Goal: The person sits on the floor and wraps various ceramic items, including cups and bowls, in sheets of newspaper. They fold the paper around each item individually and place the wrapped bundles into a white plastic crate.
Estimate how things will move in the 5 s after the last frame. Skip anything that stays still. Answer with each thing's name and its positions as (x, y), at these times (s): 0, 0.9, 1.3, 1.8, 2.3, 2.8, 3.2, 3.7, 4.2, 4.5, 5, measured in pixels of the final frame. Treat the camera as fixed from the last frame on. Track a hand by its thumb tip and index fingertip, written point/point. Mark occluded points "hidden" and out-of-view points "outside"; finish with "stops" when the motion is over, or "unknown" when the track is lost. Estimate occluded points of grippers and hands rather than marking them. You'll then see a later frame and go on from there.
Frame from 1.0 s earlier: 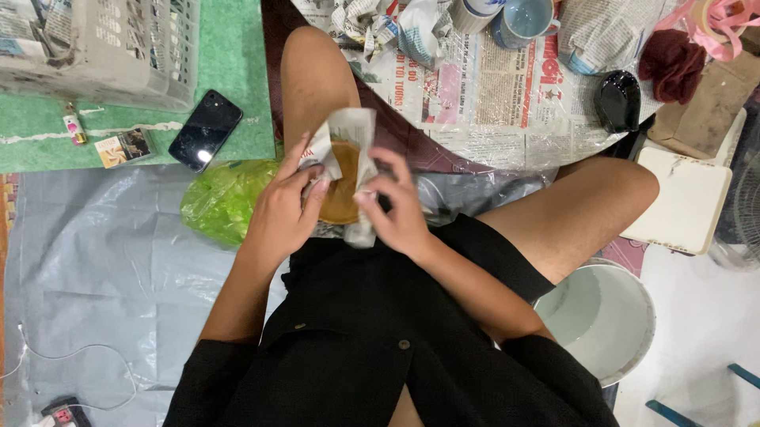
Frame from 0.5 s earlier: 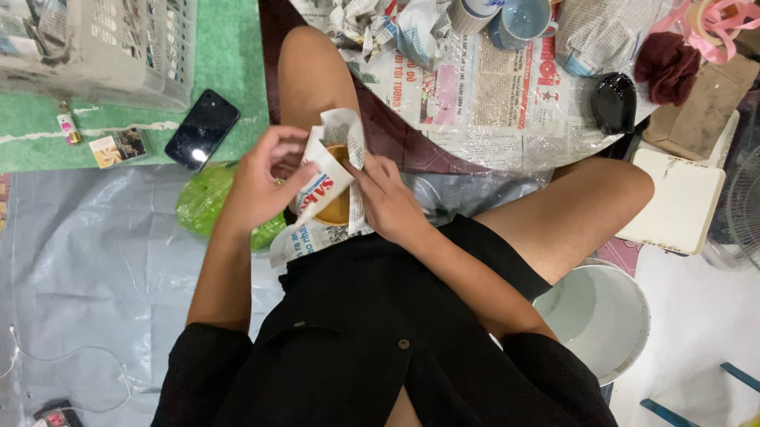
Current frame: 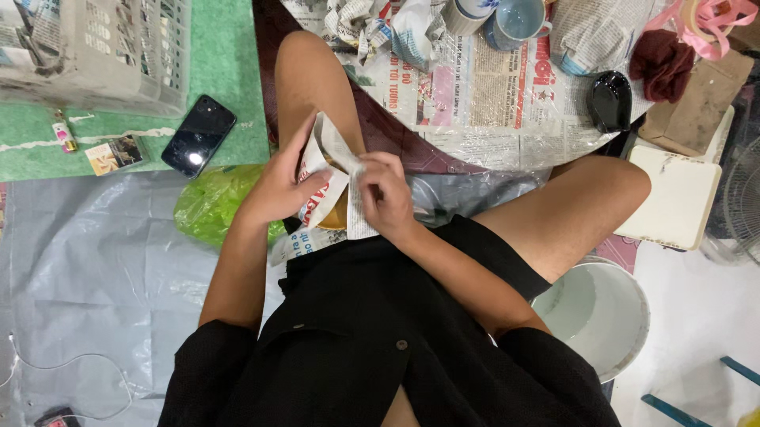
amber bowl wrapped in newspaper: (330, 186) (333, 199) (328, 199) (323, 197) (315, 191) (324, 186) (393, 171) (482, 123) (488, 115) (462, 129) (462, 129)
left hand: (329, 174)/(317, 115) (316, 178)/(330, 158) (317, 185)/(299, 163) (315, 235)/(287, 227) (337, 212)/(332, 216) (330, 232)/(345, 210) (385, 203)/(394, 194) (468, 82)/(484, 90) (486, 89)/(476, 82) (468, 99)/(456, 76) (311, 145)/(320, 129)
right hand: (360, 178)/(361, 176) (343, 181)/(331, 151) (339, 175)/(308, 148) (338, 162)/(317, 139) (333, 163)/(310, 137) (344, 160)/(337, 140) (438, 139)/(421, 134) (526, 113)/(538, 127) (519, 109)/(523, 124) (520, 114)/(525, 125) (372, 168)/(359, 149)

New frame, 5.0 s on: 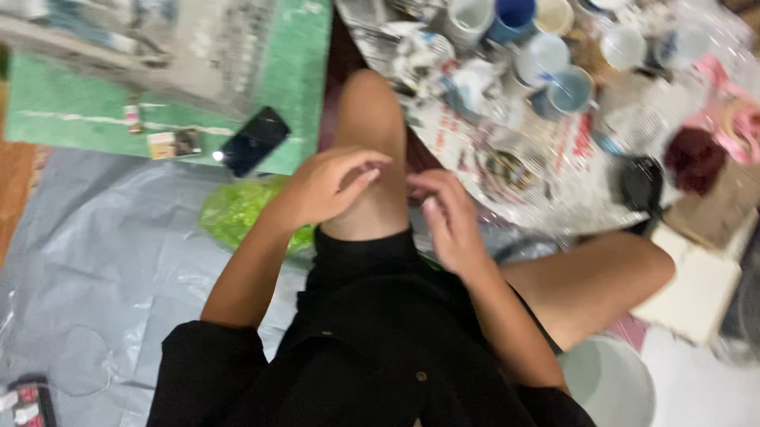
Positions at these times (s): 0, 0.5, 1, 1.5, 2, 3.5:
folded newspaper piece with blue print: hidden outside outside (179, 13) (490, 217) (490, 164)
left hand: (373, 171)/(384, 158) (136, 22)/outside outside (124, 18)/(100, 6) (505, 190)/(507, 181) (498, 183)/(501, 138)
right hand: (427, 201)/(416, 182) (287, 244)/(272, 218) (286, 238)/(273, 217) (353, 225)/(353, 197) (498, 219)/(490, 202) (511, 209)/(523, 203)

